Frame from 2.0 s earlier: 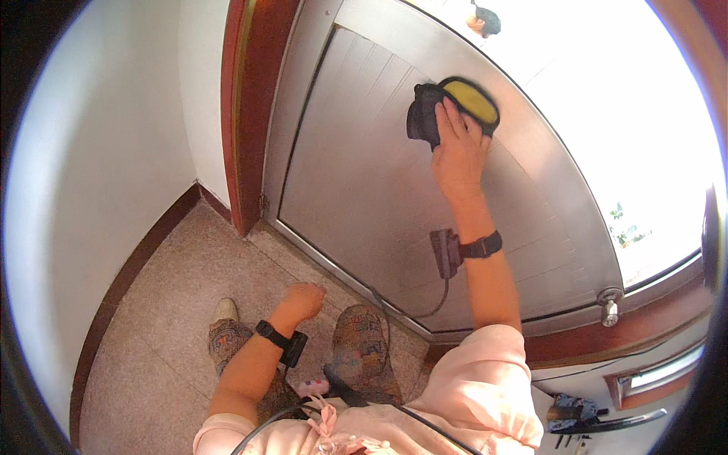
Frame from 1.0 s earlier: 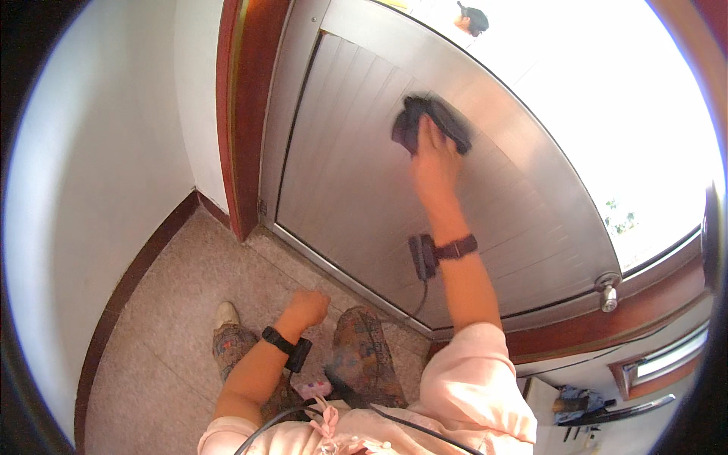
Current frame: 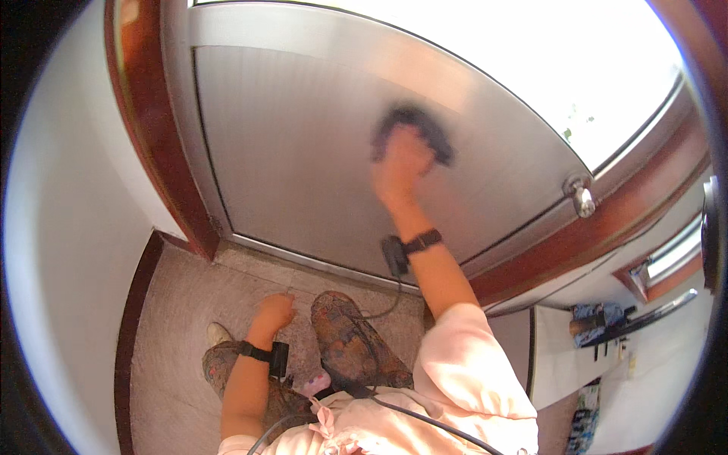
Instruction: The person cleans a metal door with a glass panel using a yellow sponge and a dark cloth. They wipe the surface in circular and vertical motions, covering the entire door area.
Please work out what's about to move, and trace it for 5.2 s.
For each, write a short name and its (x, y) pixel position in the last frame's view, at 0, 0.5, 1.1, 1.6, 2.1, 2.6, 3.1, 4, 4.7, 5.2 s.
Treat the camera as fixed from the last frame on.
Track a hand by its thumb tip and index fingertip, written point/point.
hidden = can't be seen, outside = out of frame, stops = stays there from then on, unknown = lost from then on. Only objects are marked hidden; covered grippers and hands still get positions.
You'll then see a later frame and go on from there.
dark gray and yellow cloth: (412, 132) (531, 195) (522, 185) (472, 248) (509, 210) (460, 175) (380, 205) (307, 97) (254, 67) (239, 153)
left hand: (293, 311)/(291, 301) (305, 311)/(299, 303) (307, 314)/(304, 305) (314, 319)/(311, 308) (320, 318)/(320, 311) (316, 316)/(313, 309) (309, 308)/(305, 299) (270, 296)/(271, 292) (266, 301)/(266, 301) (239, 309)/(235, 304)
right hand: (383, 155)/(401, 128) (508, 195)/(541, 187) (496, 192)/(527, 180) (454, 244)/(483, 249) (477, 201)/(517, 208) (431, 191)/(455, 163) (376, 216)/(377, 196) (302, 124)/(290, 104) (249, 102)/(239, 68) (243, 169)/(238, 162)

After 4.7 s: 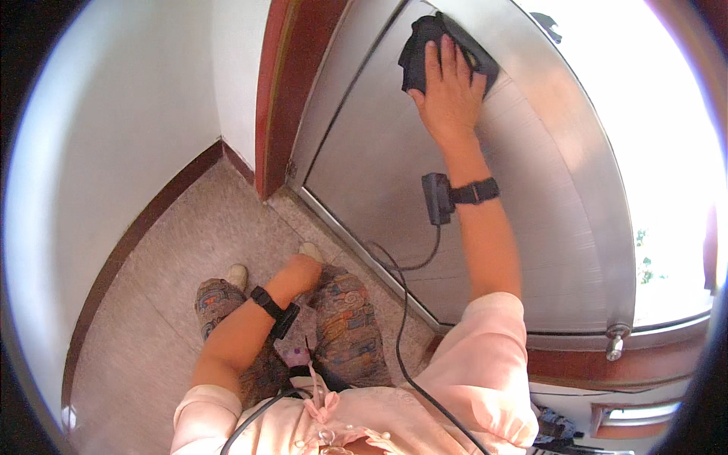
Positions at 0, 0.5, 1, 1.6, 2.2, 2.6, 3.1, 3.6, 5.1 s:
dark gray and yellow cloth: (446, 55) (362, 120) (346, 152) (317, 191) (344, 238) (367, 262) (335, 230) (401, 291) (401, 291)
left hand: (311, 277)/(309, 276) (279, 272)/(277, 265) (274, 273)/(277, 263) (268, 281)/(272, 270) (271, 282)/(276, 269) (268, 284)/(271, 275) (266, 299)/(273, 283) (263, 302)/(267, 292) (278, 325)/(270, 320)
right hand: (417, 85)/(432, 45) (358, 139)/(355, 127) (340, 171)/(342, 160) (316, 206)/(317, 202) (351, 255)/(343, 239) (370, 274)/(367, 257) (338, 238)/(333, 226) (408, 301)/(408, 295) (385, 289)/(391, 295)

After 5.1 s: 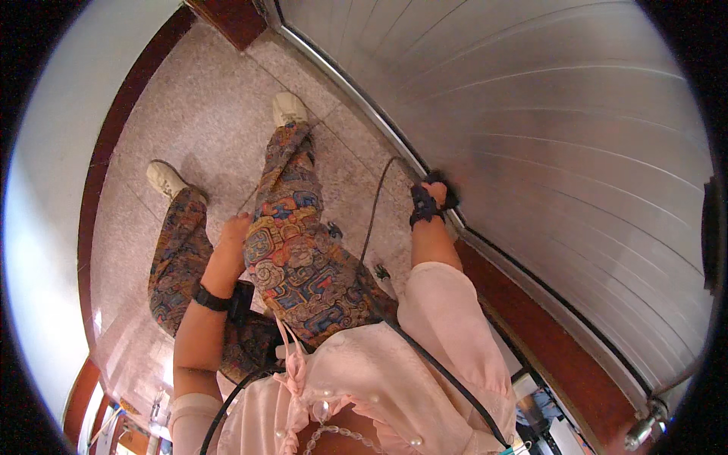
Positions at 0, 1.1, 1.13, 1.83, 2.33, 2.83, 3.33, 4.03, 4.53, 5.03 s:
dark gray and yellow cloth: (441, 189) (444, 199) (441, 196) (359, 104) (394, 109) (319, 12) hidden outside outside hidden
left hand: (263, 239)/(254, 229) (264, 247)/(259, 230) (265, 246)/(260, 229) (245, 226)/(243, 216) (247, 254)/(241, 222) (236, 238)/(238, 220) (244, 204)/(243, 196) (250, 185)/(251, 179) (251, 185)/(251, 179) (245, 191)/(243, 187)
right hand: (422, 181)/(428, 189) (422, 192)/(429, 198) (419, 188)/(426, 193) (363, 107)/(371, 115) (388, 108)/(395, 113) (327, 38)/(322, 27) unknown

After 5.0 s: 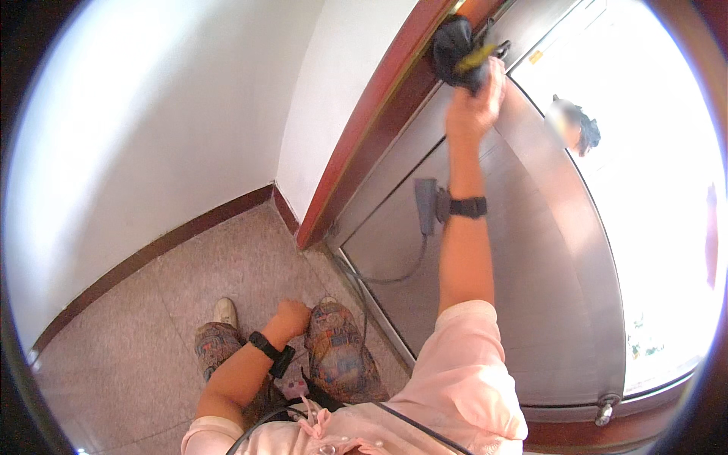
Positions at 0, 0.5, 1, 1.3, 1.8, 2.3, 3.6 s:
dark gray and yellow cloth: (466, 51) (429, 77) (357, 202) (320, 196) outside outside (349, 143)
left hand: (302, 320)/(299, 319) (307, 315)/(303, 313) (324, 288)/(322, 268) (324, 222)/(304, 188) outside outside (346, 176)/(361, 134)
right hand: (458, 92)/(477, 66) (394, 90)/(431, 73) (365, 191)/(371, 180) (313, 236)/(311, 204) (323, 269)/(319, 260) (335, 257)/(334, 248) (329, 315)/(328, 304)

